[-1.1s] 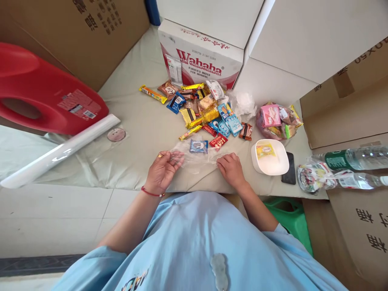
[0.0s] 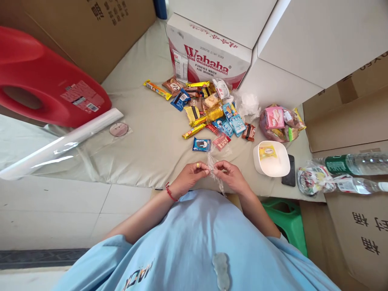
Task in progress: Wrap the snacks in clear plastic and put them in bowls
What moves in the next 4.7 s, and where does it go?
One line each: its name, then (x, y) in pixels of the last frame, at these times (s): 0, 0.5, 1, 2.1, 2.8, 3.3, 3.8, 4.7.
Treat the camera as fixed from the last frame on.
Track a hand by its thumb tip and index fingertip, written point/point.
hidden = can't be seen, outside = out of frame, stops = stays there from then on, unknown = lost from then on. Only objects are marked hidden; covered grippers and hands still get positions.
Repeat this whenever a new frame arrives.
clear plastic wrap sheet: (214, 167) (212, 167) (210, 167) (209, 171) (209, 174) (220, 176) (211, 175) (206, 180)
left hand: (212, 172)/(209, 173) (208, 166)/(203, 170) (211, 169)/(207, 170) (186, 174)/(184, 174) (173, 181)/(178, 177) (201, 154)/(200, 163) (166, 151)/(168, 149) (200, 171)/(203, 158)
right hand: (214, 170)/(215, 170) (207, 181)/(212, 169) (218, 165)/(218, 168) (236, 172)/(237, 173) (228, 153)/(227, 158) (235, 154)/(232, 158) (233, 153)/(234, 161) (220, 117)/(212, 108)

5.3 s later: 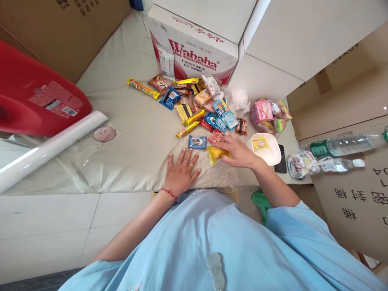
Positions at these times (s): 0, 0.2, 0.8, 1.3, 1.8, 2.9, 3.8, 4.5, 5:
clear plastic wrap sheet: (212, 174) (212, 174) (230, 161) (231, 156) (231, 154) (236, 154) stops
yellow snack packet: (216, 153) (208, 161) (214, 159) (214, 159) (216, 157) (210, 159) (216, 158) stops
left hand: (199, 169)/(200, 155) (198, 169)/(198, 155) (186, 181)/(188, 182) (160, 152)/(162, 146) (211, 166)/(217, 159) (203, 164)/(199, 163) (211, 167)/(215, 158) (212, 163)/(217, 157) (211, 160)/(215, 155)
right hand: (220, 155)/(210, 145) (214, 162)/(205, 153) (232, 181)/(228, 181) (232, 138)/(229, 137) (208, 144)/(206, 140) (214, 169)/(203, 166) (228, 156)/(227, 156) (233, 157)/(234, 144) (230, 160)/(224, 158)

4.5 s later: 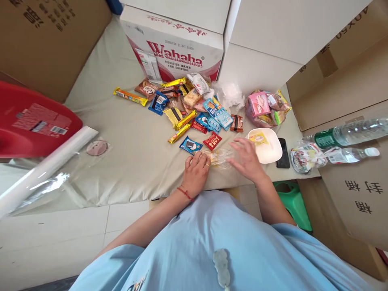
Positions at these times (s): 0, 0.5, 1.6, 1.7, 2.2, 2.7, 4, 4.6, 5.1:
clear plastic wrap sheet: (218, 159) (216, 159) (201, 153) (208, 153) (239, 152) hidden hidden hidden hidden
yellow snack packet: (213, 159) (213, 159) (200, 153) (207, 152) (238, 151) hidden (260, 152) stops
clear plastic wrap sheet: hidden hidden hidden hidden hidden hidden hidden (232, 94) (208, 167)
left hand: (207, 166)/(212, 159) (207, 163)/(210, 157) (182, 168)/(188, 168) (191, 166)/(190, 158) (215, 165)/(216, 161) (194, 172)/(194, 174) (193, 177)/(196, 178) (191, 178)/(195, 179) (205, 159)/(208, 153)
right hand: (227, 158)/(228, 145) (227, 161)/(220, 159) (204, 160)/(198, 153) (210, 154)/(205, 146) (246, 147)/(242, 143) unknown

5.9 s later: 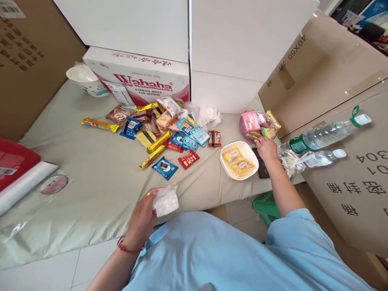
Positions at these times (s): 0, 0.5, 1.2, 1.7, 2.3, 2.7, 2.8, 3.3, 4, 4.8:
clear plastic wrap sheet: (166, 200) (154, 211) (156, 203) (161, 176) (149, 195) (144, 186) (146, 185) (159, 183) (176, 176) (154, 187)
small wad of clear plastic: hidden hidden (170, 202) (153, 198) (140, 211) stops
clear bag of assorted snacks: (259, 125) (264, 107) (262, 91) (261, 96) stops
left hand: (160, 191)/(164, 192) (148, 202)/(149, 203) (148, 199)/(144, 204) (162, 179)/(159, 185) (134, 190)/(138, 194) (125, 185)/(131, 188) (132, 183)/(136, 187) (137, 177)/(139, 179) (136, 176)/(139, 181) (200, 189)/(197, 183)
right hand: (255, 140)/(256, 140) (257, 119)/(257, 119) (248, 108)/(248, 99) (231, 148)/(228, 144) (150, 183)/(164, 184) (177, 174)/(183, 174) (169, 182)/(174, 176) (174, 174)/(179, 174) (214, 163)/(217, 164) (197, 163)/(202, 164)

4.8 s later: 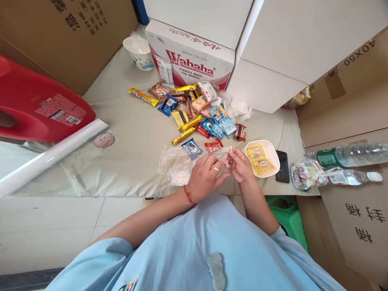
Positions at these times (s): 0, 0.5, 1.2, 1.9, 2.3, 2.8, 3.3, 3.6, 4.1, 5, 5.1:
clear plastic wrap sheet: (188, 162) (202, 158) (168, 153) (157, 158) (164, 158) (184, 166) (199, 170) (201, 172) (183, 180) stops
small wad of clear plastic: (179, 176) (179, 176) (179, 176) (222, 132) (228, 133) stops
pale orange cracker packet: (199, 103) (199, 103) (199, 103) (199, 103) (199, 103) (199, 103) (199, 103) (199, 103) (199, 103) (183, 174) (195, 171)
left hand: (228, 175)/(224, 169) (208, 149)/(209, 154) (132, 132)/(129, 134) (166, 163)/(175, 160) (165, 175)/(176, 174) (135, 180)/(147, 180) (190, 171)/(191, 158) (176, 180)/(180, 163) (175, 181)/(180, 167) stops
right hand: (230, 150)/(230, 153) (224, 158)/(226, 159) (219, 144)/(220, 146) (227, 141)/(227, 133) (190, 161)/(182, 163) (228, 156)/(221, 152) (219, 165)/(216, 158) (228, 159)/(228, 158) (233, 129)/(228, 132) (194, 172)/(187, 159) (201, 170)/(197, 161)

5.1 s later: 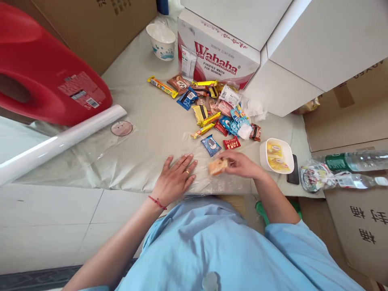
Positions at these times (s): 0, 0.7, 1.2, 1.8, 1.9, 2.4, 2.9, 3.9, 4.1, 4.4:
clear plastic wrap sheet: (212, 175) (212, 175) (210, 172) (206, 162) (207, 162) (217, 164) (217, 166) (212, 171) (216, 174) (214, 174)
pale orange cracker packet: (218, 166) (212, 166) (212, 166) (212, 166) (212, 166) (212, 166) (212, 166) (212, 169) stops
small red snack packet: (231, 143) (231, 143) (231, 143) (231, 143) (231, 143) (233, 145) (262, 128) (239, 197) (237, 155) (221, 163)
left hand: (193, 175)/(199, 162) (178, 180)/(189, 164) (176, 196)/(187, 191) (174, 154)/(172, 152) (160, 154)/(161, 149) (199, 156)/(194, 144) (196, 159)/(194, 159) (190, 181)/(204, 173) (194, 185)/(197, 187) (190, 179)/(192, 182)
right hand: (225, 165)/(220, 155) (222, 170)/(220, 160) (234, 189)/(231, 190) (234, 157)/(231, 156) (240, 150)/(236, 148) (233, 144)/(233, 144) (263, 126)/(260, 126) (237, 192)/(234, 195) (236, 150)/(231, 153) (222, 156)/(220, 161)

